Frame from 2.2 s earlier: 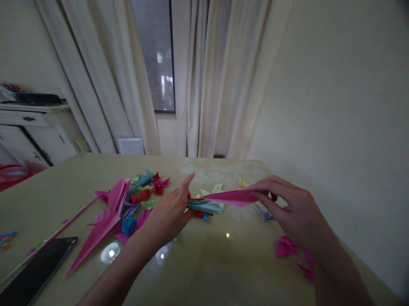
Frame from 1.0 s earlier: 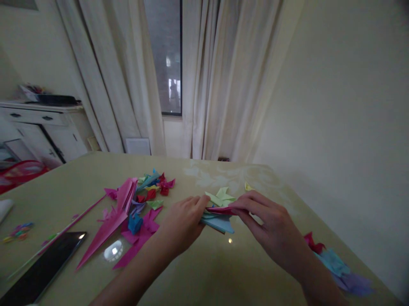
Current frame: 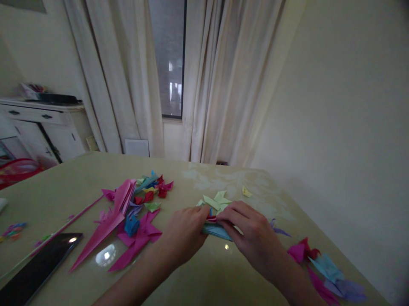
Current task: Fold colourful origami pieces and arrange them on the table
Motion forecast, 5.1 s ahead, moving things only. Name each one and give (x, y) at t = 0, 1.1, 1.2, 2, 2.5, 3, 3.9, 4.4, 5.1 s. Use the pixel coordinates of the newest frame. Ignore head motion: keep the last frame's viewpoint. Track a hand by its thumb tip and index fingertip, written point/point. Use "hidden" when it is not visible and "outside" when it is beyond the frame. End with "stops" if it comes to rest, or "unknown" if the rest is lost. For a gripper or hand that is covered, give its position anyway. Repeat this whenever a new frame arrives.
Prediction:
stack of multicoloured paper planes: (216, 230) (206, 269) (196, 272) (217, 281) stops
small green origami: (152, 207) hidden hidden (210, 214) (217, 219) (217, 224) stops
small red origami: (149, 196) (149, 196) (149, 196) (149, 196) (163, 194) (178, 192) (209, 205) (220, 219) hidden
small red origami: (139, 199) (139, 199) (139, 199) (139, 199) (139, 199) (139, 199) (139, 199) (139, 199) (176, 208)
small light blue origami: (175, 239) (175, 239) (175, 239) (175, 239) (175, 239) (175, 239) (175, 239) (197, 226) (197, 227)
left hand: (200, 227)/(207, 224) (154, 203)/(159, 205) (161, 199)/(163, 203) (210, 214)/(207, 214) (159, 194)/(163, 192) (177, 201)/(179, 192) (207, 217)/(208, 207) (186, 221)/(188, 219) (178, 203)/(179, 205)
right hand: (220, 219)/(215, 223) (200, 288)/(204, 253) (200, 286)/(200, 265) (214, 214)/(210, 213) (224, 222)/(221, 223) (213, 213)/(211, 208) (217, 209)/(211, 209) (226, 219)/(224, 222) unknown

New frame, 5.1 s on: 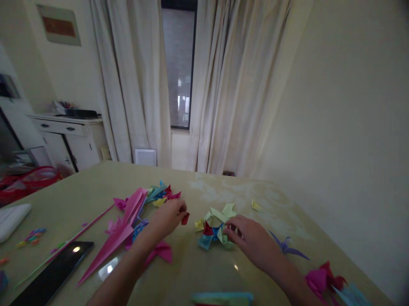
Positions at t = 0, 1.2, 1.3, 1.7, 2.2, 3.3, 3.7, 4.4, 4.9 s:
small green origami: (226, 240) (226, 240) (226, 240) (226, 240) (226, 240) (214, 244) stops
small red origami: (185, 218) (200, 260) stops
small red origami: (171, 203) (171, 203) (171, 203) (171, 203) (171, 203) (171, 203) (171, 203) (185, 205) (216, 213)
small yellow origami: (160, 202) (179, 204) (198, 206) (218, 227) (217, 222) (210, 224) stops
magenta paper pinwheel: (158, 251) (158, 251) (158, 251) (158, 251) (149, 249) (254, 194) (237, 201) (227, 212) (230, 210)
left hand: (186, 213)/(186, 216) (175, 207)/(176, 211) (189, 212)/(190, 215) (195, 223)/(198, 215) (161, 227)/(158, 223) (235, 243)/(233, 222) (207, 225)/(209, 219) (184, 208)/(190, 209) (185, 209)/(191, 201)

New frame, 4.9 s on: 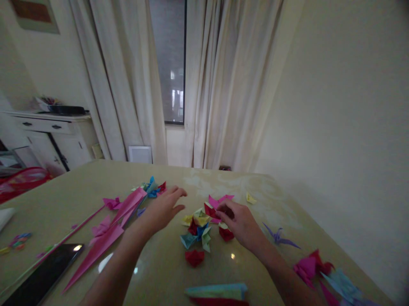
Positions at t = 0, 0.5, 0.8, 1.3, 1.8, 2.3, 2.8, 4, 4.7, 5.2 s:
stack of multicoloured paper planes: (219, 295) (219, 295) (219, 295) (219, 295) (219, 295) (219, 295) (219, 295) (219, 295) (226, 298) outside
pink paper plane: (131, 204) (131, 204) (131, 204) (131, 204) (131, 204) (131, 204) (131, 204) (207, 217) (262, 273) (248, 281)
small red origami: (210, 211) (216, 229) (215, 235) stops
lavender paper crane: (141, 212) (158, 200) (206, 216) (214, 222) (314, 249) hidden hidden (278, 237) stops
blue paper crane: (141, 237) (141, 237) (141, 237) (141, 237) (144, 236) (189, 220) (244, 198) (298, 252) stops
left hand: (179, 208)/(185, 199) (159, 197)/(161, 199) (202, 213)/(205, 214) (209, 214)/(213, 204) (151, 231)/(150, 224) (195, 207)/(193, 208) (169, 190)/(166, 185) (210, 206)/(207, 188) outside/(211, 277) (184, 291)/(200, 292)
right hand: (216, 213)/(216, 214) (214, 220)/(214, 221) (212, 217)/(210, 209) (218, 224)/(216, 222) (317, 247)/(316, 251) (256, 221)/(251, 216) (245, 196)/(240, 199) (211, 208)/(211, 199) (265, 270)/(262, 273) (258, 280)/(257, 282)

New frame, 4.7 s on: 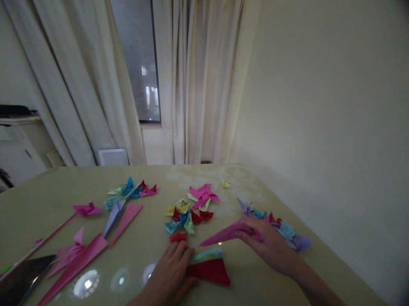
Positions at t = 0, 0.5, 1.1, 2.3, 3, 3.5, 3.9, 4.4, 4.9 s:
stack of multicoloured paper planes: (208, 266) (201, 276) (191, 262) (189, 276) (193, 274) (190, 268) (189, 268) (188, 267) (171, 285)
pink paper plane: (230, 233) (220, 243) (191, 255) hidden hidden hidden hidden hidden hidden
pink paper plane: (78, 264) (78, 264) (78, 264) (172, 234) (197, 222) (202, 228) (191, 242) hidden hidden
pink paper plane: (127, 219) (127, 219) (127, 219) (127, 219) (127, 219) (127, 219) (127, 219) (127, 219) (132, 212)
left hand: (189, 277)/(195, 253) (171, 270)/(185, 267) (166, 267)/(180, 254) (159, 231)/(163, 231) (175, 295)/(176, 271) (162, 265)/(175, 262) (162, 264)/(172, 263) (172, 280)/(181, 267) (137, 232)/(135, 237)
right hand: (233, 231)/(231, 235) (228, 239)/(228, 242) (196, 255)/(191, 257) (171, 235)/(170, 219) (209, 214)/(206, 217) (218, 222)/(214, 226) (208, 239)/(204, 245) (187, 284)/(183, 264) (182, 297)/(177, 274)

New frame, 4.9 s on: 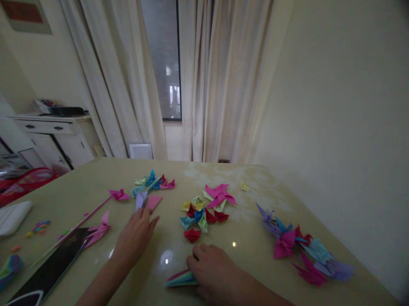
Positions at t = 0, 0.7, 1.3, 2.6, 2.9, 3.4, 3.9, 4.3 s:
stack of multicoloured paper planes: (184, 278) (201, 270) (201, 270) (204, 269) (204, 269) (201, 274) (197, 271) (199, 269)
pink paper plane: (153, 203) (190, 221) (203, 245) (244, 266) (243, 269) (207, 282) (198, 280) (198, 280)
left hand: (157, 221)/(155, 226) (165, 230)/(170, 229) (182, 251)/(184, 249) (187, 269)/(195, 278) (186, 273)/(197, 278) (189, 275)/(199, 279) (136, 221)/(135, 218) (137, 218)/(139, 212)
right hand: (194, 293)/(191, 269) (200, 230)/(197, 212) (214, 237)/(211, 241) (250, 250)/(245, 254) (246, 252)/(240, 254) (212, 267)/(211, 270) (207, 253)/(210, 257) (206, 232)/(201, 227)

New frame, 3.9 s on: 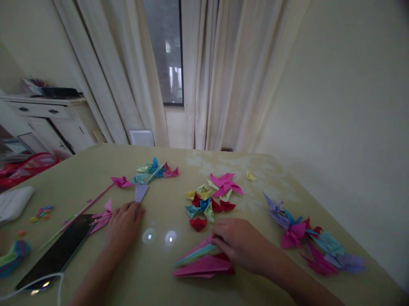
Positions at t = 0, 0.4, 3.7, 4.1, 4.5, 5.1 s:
stack of multicoloured paper planes: (204, 259) (208, 261) (193, 262) (194, 246) (192, 240) (181, 255)
lavender paper plane: (140, 194) (151, 189) hidden hidden hidden hidden
right hand: (214, 242)/(217, 245) (215, 223)/(209, 218) (182, 292)/(178, 237) (199, 249)/(198, 248) (207, 240)/(200, 240) (200, 248)/(197, 250)

